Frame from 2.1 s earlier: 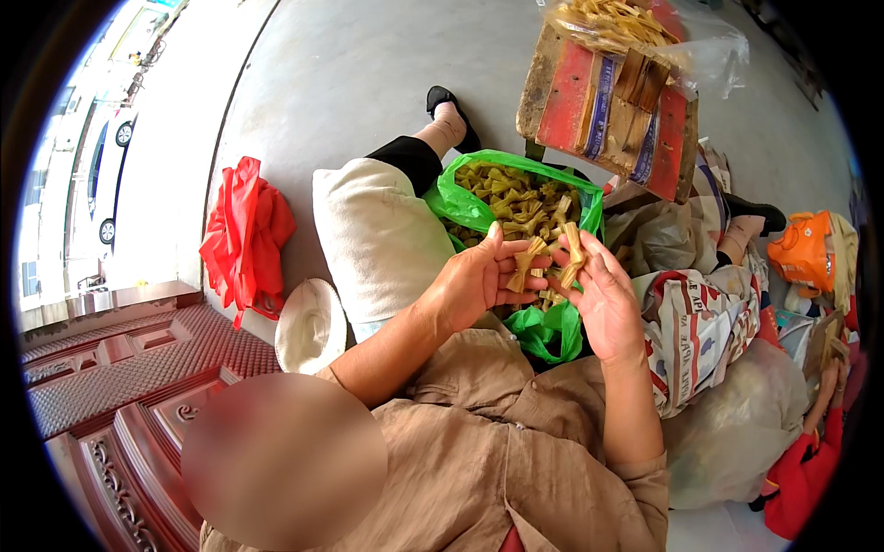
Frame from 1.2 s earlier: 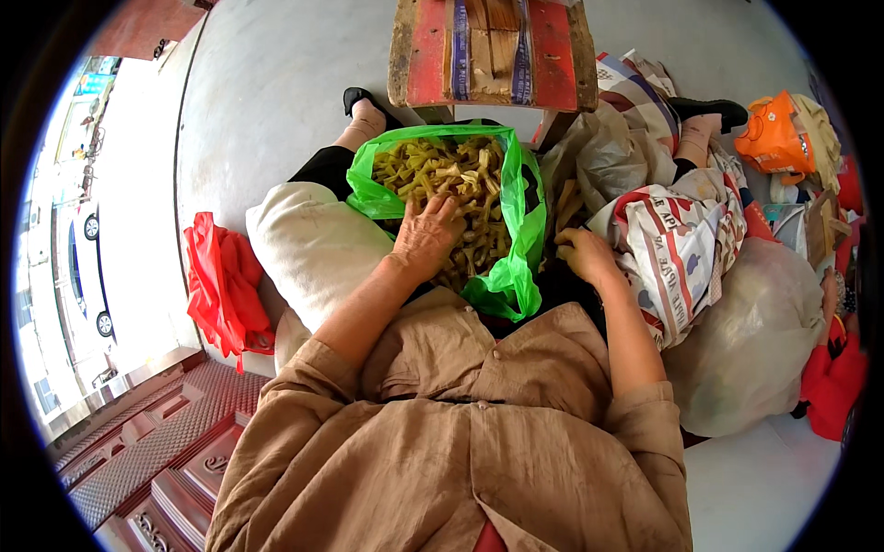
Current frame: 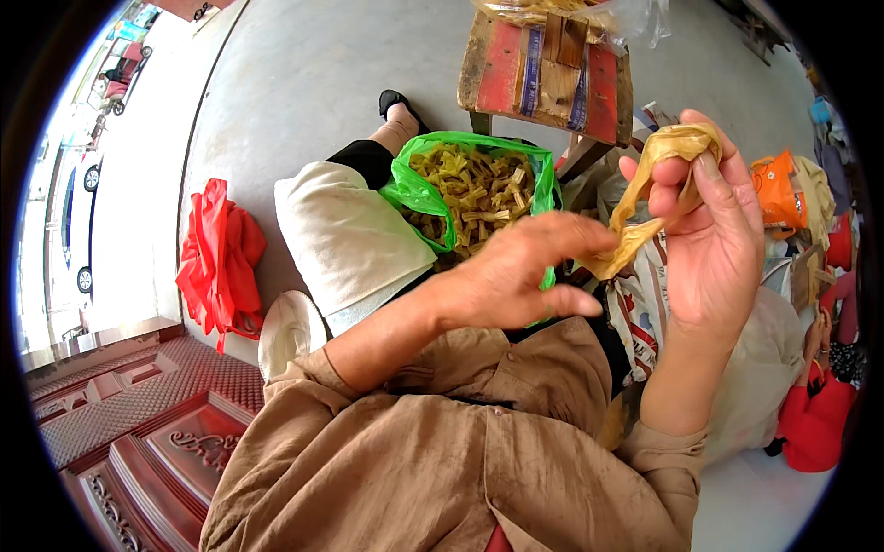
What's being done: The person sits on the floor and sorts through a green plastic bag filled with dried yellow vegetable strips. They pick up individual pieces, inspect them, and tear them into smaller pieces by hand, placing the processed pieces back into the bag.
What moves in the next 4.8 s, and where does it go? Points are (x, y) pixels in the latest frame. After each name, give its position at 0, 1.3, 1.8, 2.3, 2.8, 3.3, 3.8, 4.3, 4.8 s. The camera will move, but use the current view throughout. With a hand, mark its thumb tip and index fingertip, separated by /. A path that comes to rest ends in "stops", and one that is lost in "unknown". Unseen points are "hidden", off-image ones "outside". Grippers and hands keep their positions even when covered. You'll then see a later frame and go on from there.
long yellow dried strip: (646, 166) (518, 274) (508, 287) (544, 278) (563, 287) (544, 257) (536, 264) (533, 266) (527, 270)
left hand: (592, 292)/(604, 249) (447, 232)/(453, 222) (444, 336)/(482, 357) (502, 324)/(506, 312) (516, 258)/(511, 260) (517, 284)/(521, 264) (529, 287)/(522, 285) (543, 287)/(503, 275) (481, 223)/(485, 274)
right hand: (712, 152)/(681, 112) (538, 272)/(524, 247) (547, 274)/(547, 256) (535, 290)/(524, 296) (566, 288)/(550, 272) (552, 260)/(541, 217) (549, 230)/(540, 205) (546, 239)/(545, 214) (560, 282)/(560, 266)

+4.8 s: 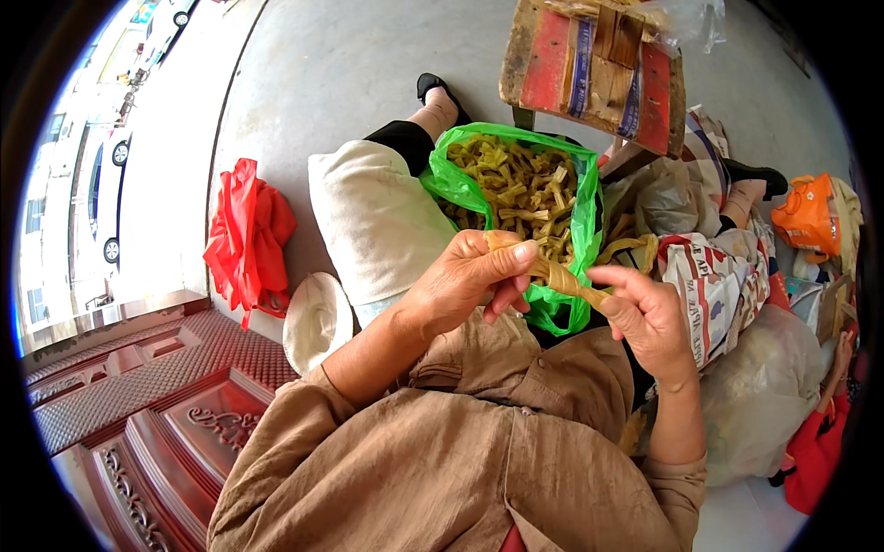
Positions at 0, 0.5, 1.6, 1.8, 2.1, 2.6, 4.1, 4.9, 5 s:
long yellow dried strip: (564, 280) (622, 279) (685, 198) (665, 200) (681, 134) (656, 63) (578, 314) (609, 289) (602, 330)
knotted yellow strip piece: hidden hidden (534, 95) (559, 101) (578, 95) (570, 46) hidden hidden hidden
left hand: (521, 233)/(521, 285) (535, 306)/(541, 290) (533, 88)/(539, 86) (556, 94)/(561, 85) (585, 86)/(580, 71) (570, 42)/(562, 33) (481, 359)/(507, 370) (554, 325)/(566, 319) (566, 305)/(574, 298)
right hand: (597, 300)/(598, 282) (574, 316)/(584, 305) (698, 153)/(702, 155) (676, 150)/(654, 145) (641, 117)/(621, 112) (629, 67)/(630, 66) (614, 266)/(622, 231) (606, 306)/(592, 304) (613, 328)/(599, 317)

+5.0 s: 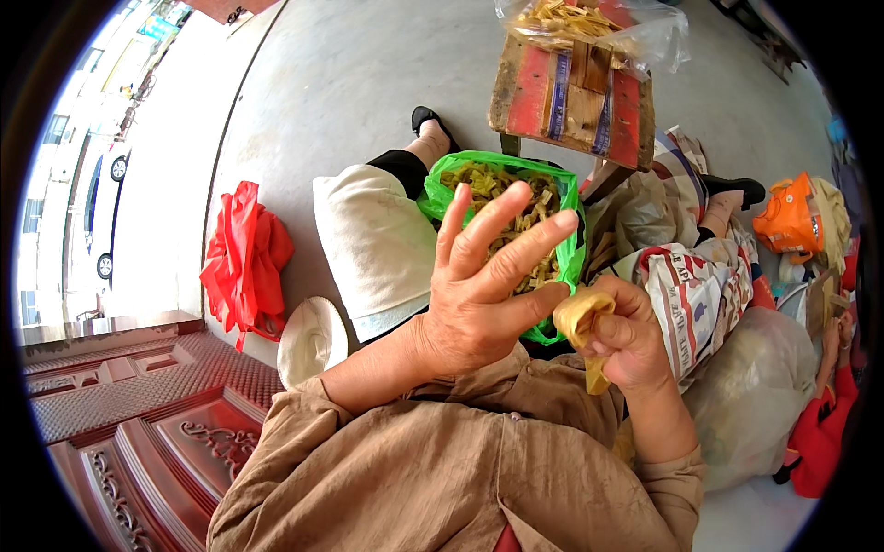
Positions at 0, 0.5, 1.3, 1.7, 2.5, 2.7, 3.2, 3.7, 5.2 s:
long yellow dried strip: (584, 317) (571, 286) (557, 284) (541, 276) (557, 296) (602, 160) (627, 164) (572, 186) (574, 272)
left hand: (551, 299)/(556, 290) (544, 317)/(546, 299) (547, 284)/(542, 287) (500, 239)/(505, 256) (519, 295)/(517, 281) (556, 166)/(556, 148) (549, 134)/(545, 112) (516, 175)/(526, 213) (565, 297)/(552, 280)
right hand: (594, 314)/(580, 307) (571, 295)/(572, 251) (563, 262)/(559, 242) (571, 296)/(575, 266) (580, 305)/(588, 295) (627, 173)/(631, 153) (646, 167)/(639, 147) (628, 184)/(621, 159) (575, 273)/(568, 233)

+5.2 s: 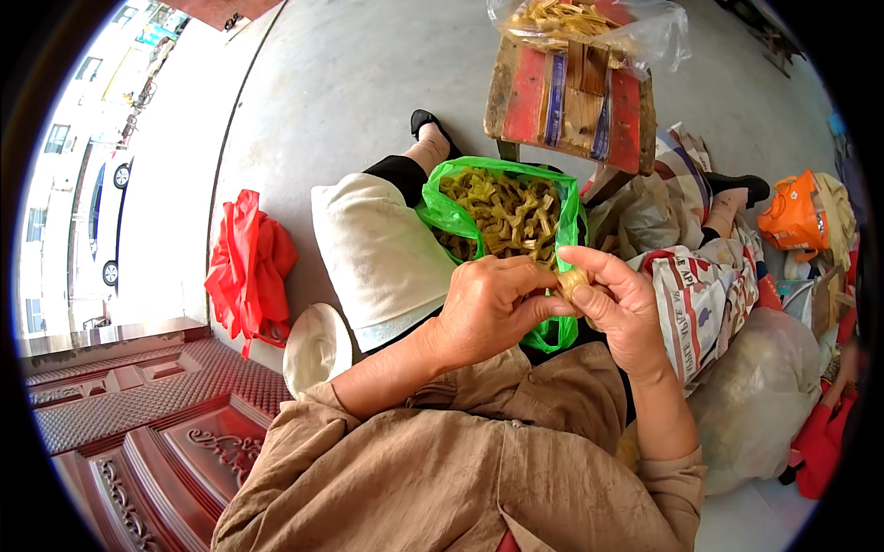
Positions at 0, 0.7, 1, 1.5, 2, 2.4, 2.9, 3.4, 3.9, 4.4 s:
long yellow dried strip: (573, 283) (558, 275) (562, 320) (602, 99) (594, 209) (558, 251) (547, 230) (594, 269) (589, 313) (590, 280)
left hand: (564, 309)/(551, 291) (541, 274)/(549, 237) (520, 312)/(523, 301) (560, 100)/(558, 92) (543, 182)/(543, 164) (522, 242)/(536, 271) (500, 312)/(512, 288) (557, 336)/(558, 321) (570, 283)/(591, 258) (560, 300)/(565, 277)
right hand: (575, 285)/(567, 243) (584, 295)/(586, 287) (576, 324)/(595, 327) (628, 126)/(633, 114) (624, 212)/(613, 184) (595, 249)/(589, 233) (559, 279)/(528, 234) (600, 278)/(574, 277) (606, 280)/(603, 271) (597, 261)/(585, 235)

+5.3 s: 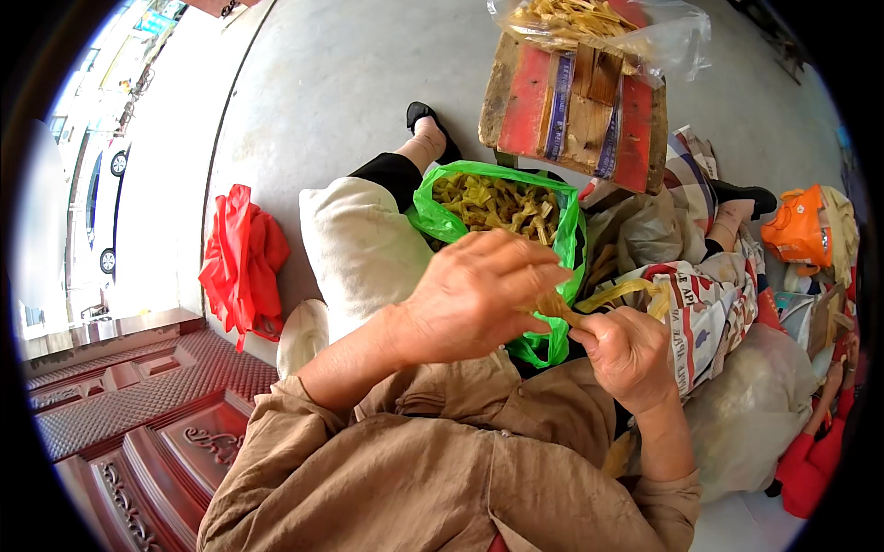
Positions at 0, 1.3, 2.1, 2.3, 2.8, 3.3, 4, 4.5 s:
long yellow dried strip: (566, 312) (637, 245) (580, 332) (579, 311) (561, 362) (568, 380) (557, 315) (584, 319)
knotted yellow strip piece: hidden (531, 216) (536, 352) (508, 248) hidden hidden hidden hidden
left hand: (540, 309)/(553, 276) (529, 194)/(537, 202) (516, 346)/(498, 379) (493, 259)/(485, 268) (541, 357)/(541, 387) (531, 381)/(532, 405) (523, 363)/(536, 349) (532, 343)/(545, 333)
right hand: (576, 329)/(589, 325) (646, 222)/(642, 222) (558, 347)/(566, 337) (587, 309)/(585, 292) (564, 337)/(563, 311) (590, 326)/(597, 320) (565, 342)/(544, 341) (585, 332)/(567, 322)

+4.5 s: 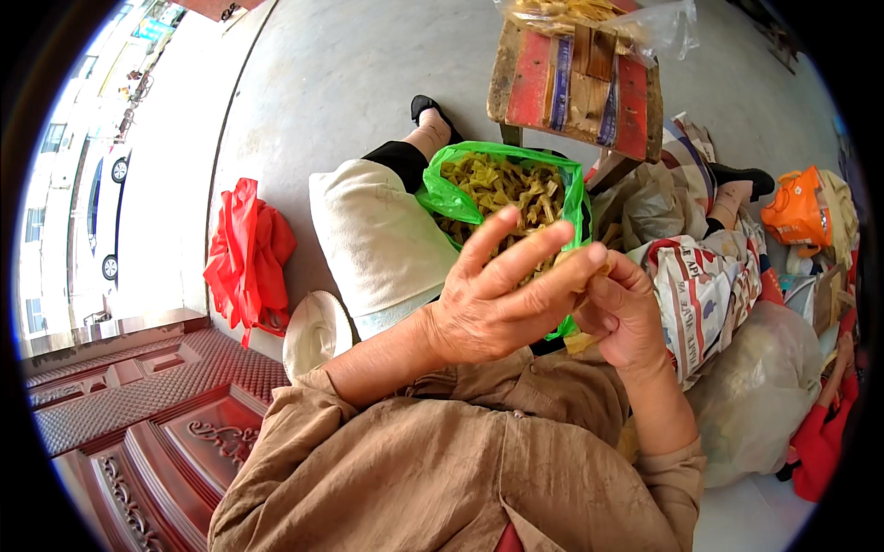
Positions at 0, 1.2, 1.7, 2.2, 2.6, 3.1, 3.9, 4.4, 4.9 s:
long yellow dried strip: (597, 273) (569, 277) (621, 261) (609, 124) (647, 142) (568, 204) (584, 263) (582, 273) (584, 283)
left hand: (546, 302)/(559, 289) (523, 237)/(519, 257) (522, 325)/(525, 310) (559, 126)/(559, 109) (524, 112)/(521, 97) (505, 187)/(513, 232) (551, 311)/(561, 302) (543, 263)/(550, 253) (569, 298)/(564, 272)
right hand: (599, 283)/(580, 276) (592, 300)/(594, 272) (572, 327)/(585, 326) (639, 143)/(641, 125) (655, 160)/(654, 145) (617, 208)/(615, 183) (597, 278)/(584, 282) (597, 285)/(596, 277) (588, 279)/(577, 243)

